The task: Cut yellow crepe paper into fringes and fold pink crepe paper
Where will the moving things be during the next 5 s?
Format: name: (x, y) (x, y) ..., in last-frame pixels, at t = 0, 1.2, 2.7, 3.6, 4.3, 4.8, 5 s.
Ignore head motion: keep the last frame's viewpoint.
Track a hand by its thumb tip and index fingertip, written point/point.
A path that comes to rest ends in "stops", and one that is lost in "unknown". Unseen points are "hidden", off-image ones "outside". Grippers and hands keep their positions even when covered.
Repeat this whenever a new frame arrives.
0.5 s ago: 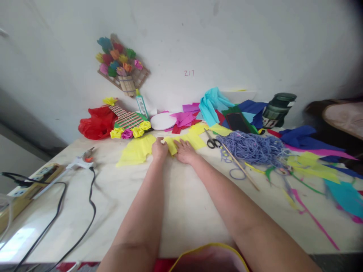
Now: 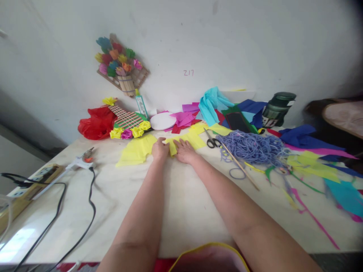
left hand: (168, 144)/(165, 139) (170, 145)/(169, 145) (171, 146)/(167, 147) (171, 147)/(169, 143) (169, 148)/(169, 148) (173, 146)/(174, 147) (173, 146)/(173, 143)

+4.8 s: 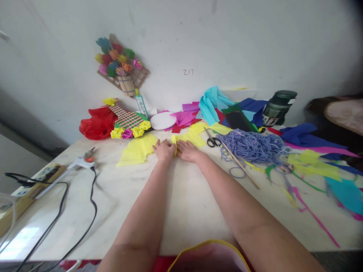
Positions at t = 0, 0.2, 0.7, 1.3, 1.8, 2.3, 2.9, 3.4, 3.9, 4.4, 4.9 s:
left hand: (173, 145)/(174, 147) (173, 145)/(173, 143) (175, 145)/(178, 140) (177, 146)/(177, 141) (176, 149)/(175, 138) (175, 144)/(171, 144) (174, 143)/(173, 143) (176, 143)/(174, 141) (173, 139)/(172, 138) stops
right hand: (176, 152)/(174, 145) (175, 152)/(173, 145) (175, 152)/(174, 143) (183, 146)/(179, 141) (180, 149)/(173, 147) (180, 150)/(175, 148) (182, 149)/(175, 147) (182, 148)/(176, 146) (184, 141)/(178, 138) (177, 144)/(177, 142) (175, 149)/(176, 146)

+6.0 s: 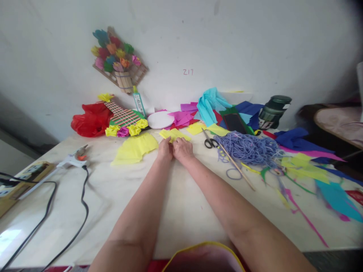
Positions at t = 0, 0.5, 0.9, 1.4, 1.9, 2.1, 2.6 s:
left hand: (171, 137)/(169, 141) (171, 137)/(172, 136) (172, 136)/(172, 137) (173, 136)/(173, 137) (165, 134)/(165, 136) stops
right hand: (174, 145)/(174, 146) (176, 144)/(172, 140) (176, 143)/(171, 139) (176, 143)/(172, 133) (174, 145)/(176, 133) (177, 138)/(181, 137) (169, 141)/(172, 146)

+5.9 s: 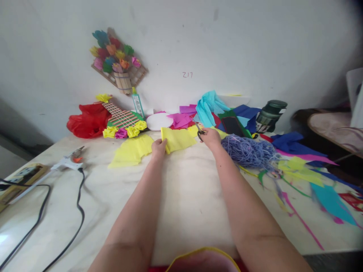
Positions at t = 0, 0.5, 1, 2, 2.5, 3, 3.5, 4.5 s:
folded yellow crepe paper strip: (174, 139) (166, 138) stops
black-handled scissors: (200, 132) (185, 140) (190, 150) (182, 148) stops
left hand: (167, 140)/(167, 142) (162, 138)/(163, 139) (158, 137)/(159, 137) stops
right hand: (200, 135)/(200, 131) (185, 142)/(184, 145) (191, 150)/(189, 156) (180, 148)/(178, 152) (178, 148)/(178, 152) stops

